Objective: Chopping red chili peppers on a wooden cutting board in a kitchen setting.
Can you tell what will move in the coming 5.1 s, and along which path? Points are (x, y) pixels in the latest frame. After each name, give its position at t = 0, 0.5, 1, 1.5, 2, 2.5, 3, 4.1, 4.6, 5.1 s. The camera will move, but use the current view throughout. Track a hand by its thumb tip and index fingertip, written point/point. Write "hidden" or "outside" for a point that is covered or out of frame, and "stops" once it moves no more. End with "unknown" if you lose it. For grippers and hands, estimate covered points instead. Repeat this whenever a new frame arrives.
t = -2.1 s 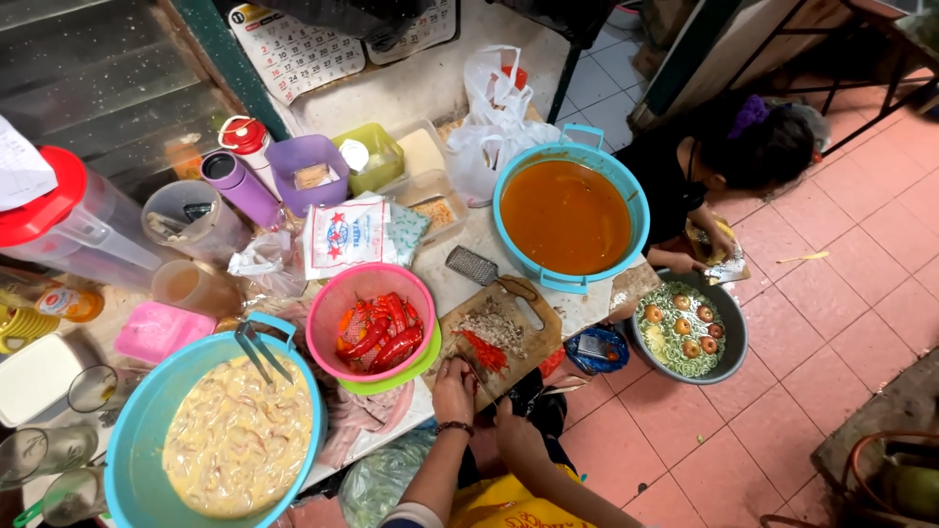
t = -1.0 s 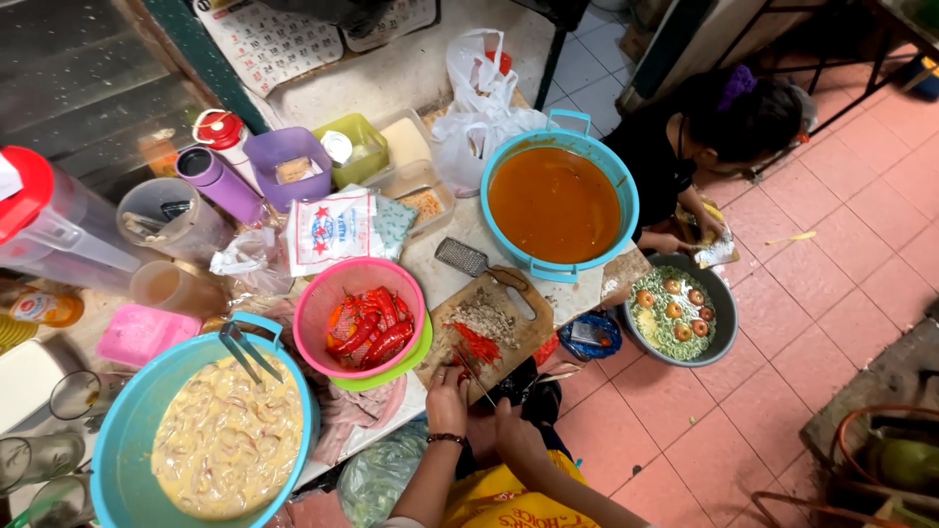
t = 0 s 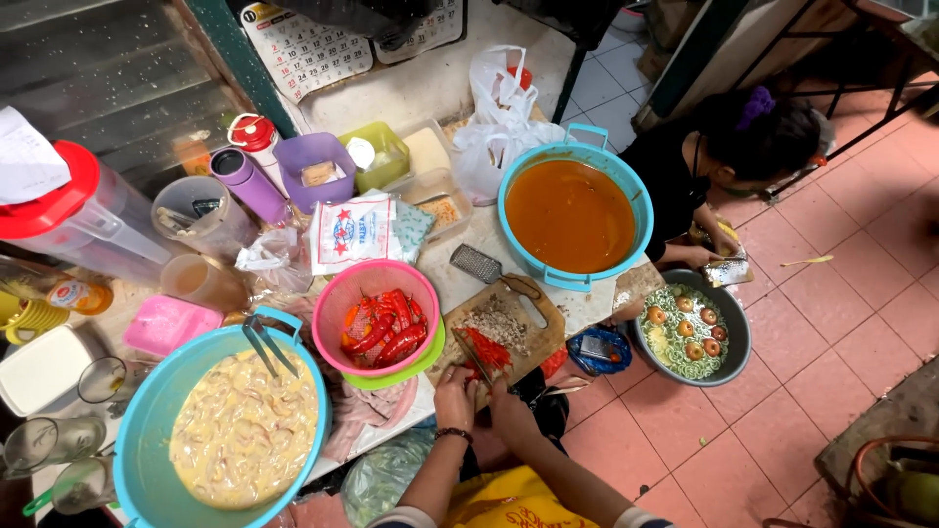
red-handled kitchen knife: (475, 359) (488, 382) (488, 383) (477, 361) (489, 385) (477, 364) (484, 381) (473, 365) (485, 386) (476, 366)
right hand: (489, 402)/(502, 389) (500, 419)/(511, 413) (504, 423)/(517, 416) (492, 398)/(508, 392) (518, 433)/(518, 420) (497, 406)/(506, 399) (505, 422)/(510, 411) (493, 403)/(504, 390) (509, 431)/(513, 421) (493, 405)/(506, 392)

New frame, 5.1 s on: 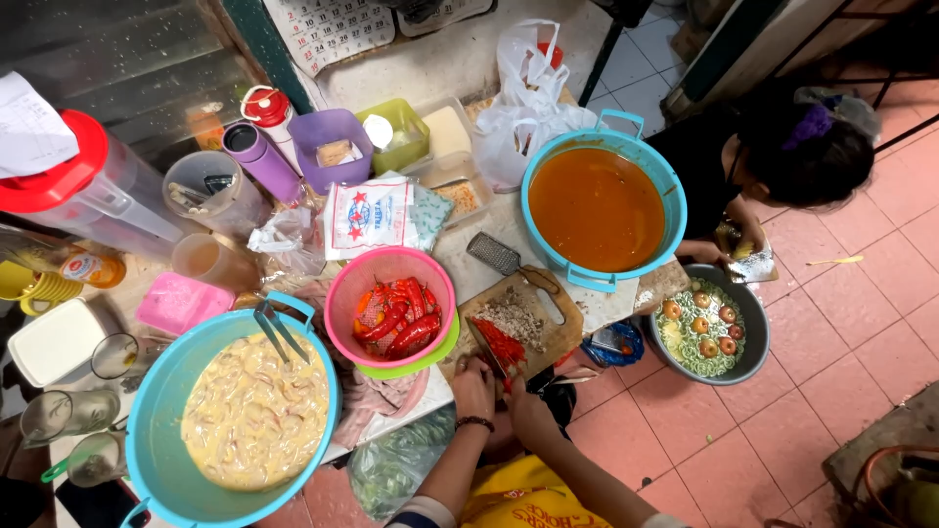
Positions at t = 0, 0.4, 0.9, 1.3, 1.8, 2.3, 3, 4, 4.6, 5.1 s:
red-handled kitchen knife: (491, 358) (497, 377) (500, 382) (492, 370) (500, 381) (503, 376) (504, 372) (493, 371) (507, 368) (502, 370)
right hand: (507, 398)/(521, 386) (522, 421)/(527, 412) (517, 420)/(529, 414) (507, 405)/(519, 387) (518, 418)/(529, 410) (523, 418)/(532, 412) (524, 415)/(535, 410) (512, 408)/(524, 403) (525, 408)/(538, 404) (519, 413)/(531, 408)

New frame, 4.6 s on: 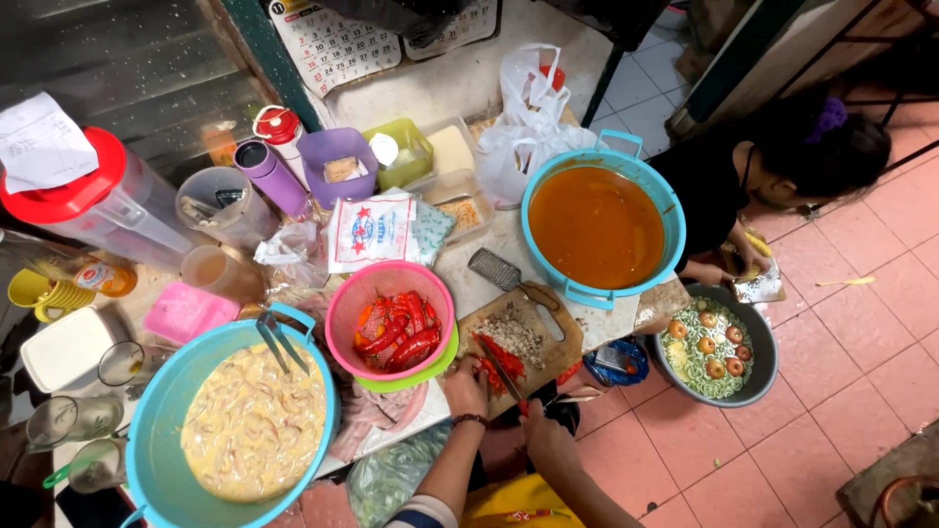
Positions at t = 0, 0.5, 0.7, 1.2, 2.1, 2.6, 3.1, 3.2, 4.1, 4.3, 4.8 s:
red-handled kitchen knife: (506, 380) (502, 382) (497, 380) (498, 382) (495, 381) (488, 388) (501, 370) (500, 369) (496, 377) stops
handful of red chili peppers: hidden hidden hidden hidden hidden (412, 302) (419, 305) (420, 305) (481, 378) stops
left hand: (482, 374)/(478, 365) (481, 372)/(480, 364) (482, 370)/(479, 363) (481, 373)/(481, 366) (472, 379)/(471, 364) (420, 320)/(425, 311) (423, 319)/(408, 300) (432, 317)/(414, 294) (480, 378)/(481, 370) stops
right hand: (523, 421)/(536, 417) (517, 426)/(530, 421) (514, 421)/(523, 410) (510, 422)/(525, 408) (511, 424)/(527, 419) (516, 427)/(529, 420) (519, 408)/(532, 399) (518, 408)/(533, 397) (519, 417)/(528, 409) stops

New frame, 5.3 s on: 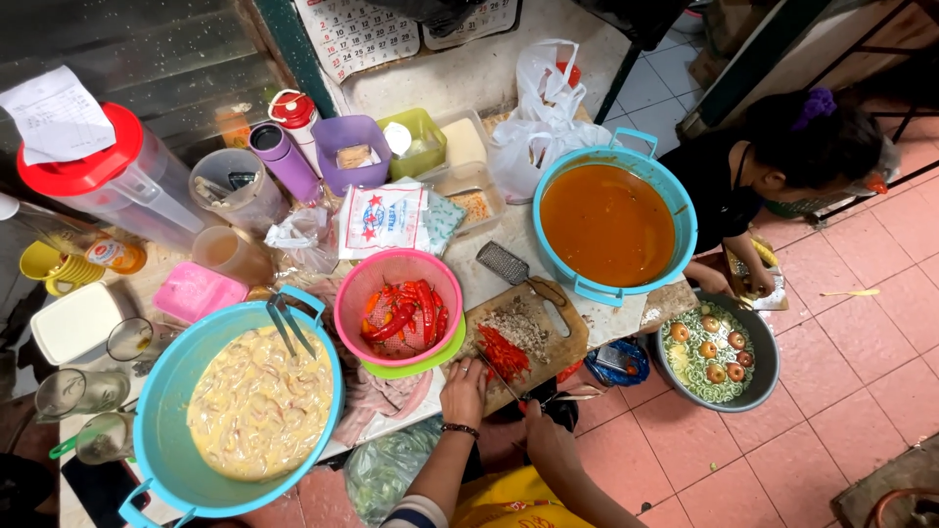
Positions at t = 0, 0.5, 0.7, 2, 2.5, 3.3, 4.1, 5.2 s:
red-handled kitchen knife: (503, 380) (496, 366) (502, 381) (497, 380) (490, 367) (504, 376) (503, 378) (504, 359)
right hand: (534, 427)/(533, 419) (515, 407)/(525, 402) (523, 424)/(531, 419) (516, 419)/(528, 414) (509, 408)/(526, 384) (521, 411)/(531, 402) (525, 417)/(526, 407) (523, 392)/(531, 381)

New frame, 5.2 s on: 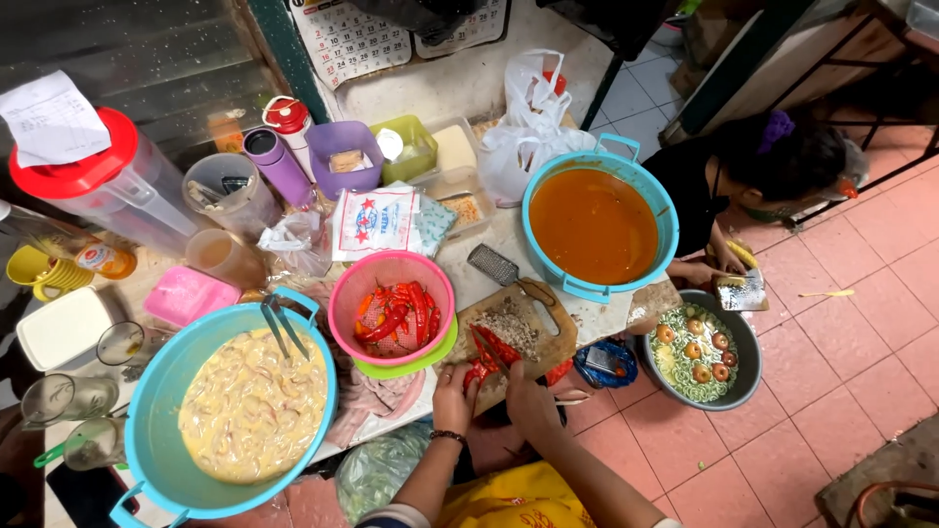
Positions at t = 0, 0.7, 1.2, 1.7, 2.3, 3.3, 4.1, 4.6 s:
red-handled kitchen knife: (494, 355) (492, 376) (494, 382) (491, 376) (488, 366) (488, 372) stops
right hand: (514, 387)/(521, 376) (520, 408)/(519, 395) (525, 411)/(525, 397) (526, 407)/(522, 385) (518, 395)/(518, 385) (515, 403)/(513, 385) stops

